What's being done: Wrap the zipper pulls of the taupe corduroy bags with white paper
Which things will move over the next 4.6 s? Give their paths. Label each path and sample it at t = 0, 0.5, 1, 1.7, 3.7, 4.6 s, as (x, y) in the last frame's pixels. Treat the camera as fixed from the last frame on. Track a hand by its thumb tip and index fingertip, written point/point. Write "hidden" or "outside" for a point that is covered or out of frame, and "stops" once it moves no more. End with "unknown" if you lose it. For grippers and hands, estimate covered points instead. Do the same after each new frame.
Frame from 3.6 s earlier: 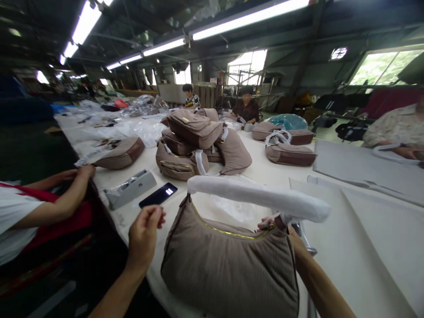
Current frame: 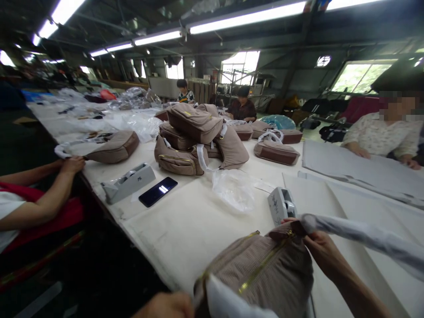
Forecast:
taupe corduroy bag with white-wrapped handle: (258, 276) (265, 271) (270, 269) (287, 271) (269, 280) (298, 292)
small white paper piece: (227, 240) (251, 242) (248, 237) (266, 237) (293, 259) (299, 253)
right hand: (294, 231)/(285, 226) (292, 248)/(283, 234) (281, 230)/(270, 227) (296, 235)/(286, 228) (311, 279)/(312, 264) (321, 265)/(314, 243)

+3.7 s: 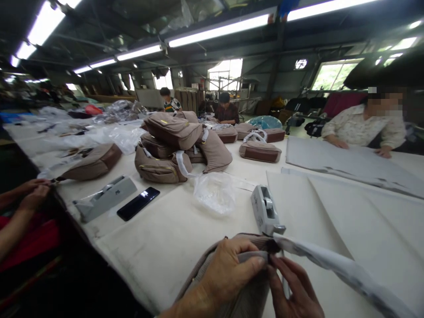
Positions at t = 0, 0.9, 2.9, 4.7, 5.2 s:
taupe corduroy bag with white-wrapped handle: (229, 283) (251, 291) (236, 279) hidden (225, 263)
left hand: (262, 261)/(267, 264) (260, 251)/(258, 255) (254, 260)/(262, 266) unknown
right hand: (272, 275)/(272, 260) (277, 259)/(270, 238) (281, 275)/(264, 263) (289, 230)/(291, 235) unknown

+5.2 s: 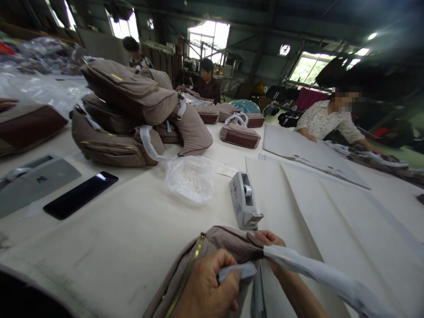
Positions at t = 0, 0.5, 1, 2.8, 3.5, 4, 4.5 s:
taupe corduroy bag with white-wrapped handle: (202, 274) (204, 291) (199, 289) (210, 297) (206, 293) (233, 297) (212, 283)
small white paper piece: (238, 271) (242, 271) (239, 267) (248, 304) (245, 313) hidden hidden
left hand: (242, 270)/(237, 280) (243, 271)/(242, 283) (242, 267)/(242, 279) (246, 293)/(242, 303) (223, 290)/outside (215, 296)/(228, 296) (211, 249)/(213, 235)

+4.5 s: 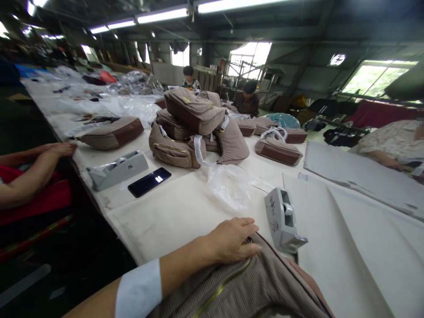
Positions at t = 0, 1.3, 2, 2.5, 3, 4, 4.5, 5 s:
taupe corduroy bag with white-wrapped handle: (255, 287) (242, 243) (241, 268) (239, 276) (238, 273) (245, 272) (234, 270) (222, 264)
small white paper piece: hidden hidden hidden hidden hidden hidden (276, 293) (252, 253)
small white paper piece: hidden hidden (229, 225) (223, 228) (214, 229) (227, 230) (236, 221) (220, 210)
left hand: (259, 252)/(259, 242) (230, 237)/(230, 233) (233, 238)/(234, 228) (225, 225)/(226, 227) (216, 222)/(214, 228) (233, 234)/(231, 232) (239, 232)/(240, 230) (227, 219)/(225, 216)
right hand: (282, 271)/(271, 259) (234, 194)/(233, 193) (235, 223)/(239, 228) (236, 245)/(239, 244) (238, 243)/(240, 245) (268, 221)/(259, 230) (290, 266)/(283, 264) unknown

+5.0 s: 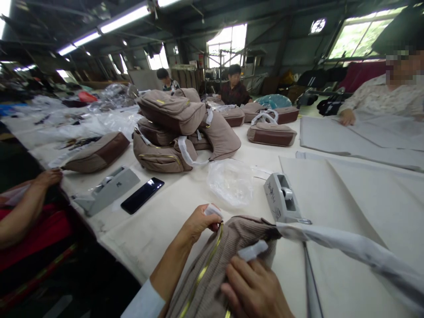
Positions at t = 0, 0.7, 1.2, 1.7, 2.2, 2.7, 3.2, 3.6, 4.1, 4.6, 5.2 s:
taupe corduroy bag with white-wrapped handle: (222, 269) (235, 262) (225, 260) (224, 258) (223, 258) (222, 257) (220, 256) (220, 254) (222, 253) stops
small white paper piece: (252, 251) (256, 225) (250, 233) (252, 228) (252, 232) (251, 232) (247, 229) (247, 233) (250, 234) stops
small white paper piece: (213, 211) (198, 225) (197, 231) (201, 227) (201, 231) (201, 228) (200, 226) (200, 225) (200, 227) (201, 229) (200, 235)
left hand: (222, 220)/(220, 216) (207, 231)/(206, 227) (204, 235)/(208, 231) (204, 227)/(205, 223) (205, 230)/(205, 228) (202, 227)/(204, 225) (201, 230)/(204, 227) (199, 233)/(203, 228) (200, 232)/(204, 228) (201, 231)/(202, 229) (199, 226)/(204, 229)

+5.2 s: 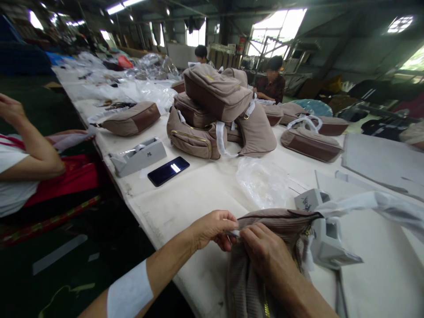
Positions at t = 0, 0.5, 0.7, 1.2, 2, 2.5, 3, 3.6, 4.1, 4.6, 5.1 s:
taupe corduroy bag with white-wrapped handle: (265, 265) (270, 271) (276, 269) (283, 268) (280, 271) (281, 273) (284, 273) (270, 265) (272, 265) (288, 285) (294, 283)
small white paper piece: (308, 256) (311, 253) (312, 252) (311, 254) (311, 255) (317, 255) hidden hidden hidden hidden hidden
small white paper piece: (235, 233) (238, 234) (246, 237) (246, 236) (245, 236) (247, 236) (260, 241) (254, 239) (258, 241) (261, 240) (258, 243)
left hand: (238, 225)/(238, 227) (244, 236)/(233, 243) (248, 234)/(237, 244) (250, 235)/(239, 245) (247, 235)/(238, 246) (248, 236)/(241, 247) (262, 242)/(256, 250) (258, 239)/(256, 249) (261, 240)/(256, 250) (263, 242)/(256, 246) (254, 251)/(256, 257)
right hand: (245, 239)/(241, 244) (248, 256)/(243, 247) (313, 297)/(292, 275) (357, 244)/(350, 250) (350, 264)/(350, 270) unknown

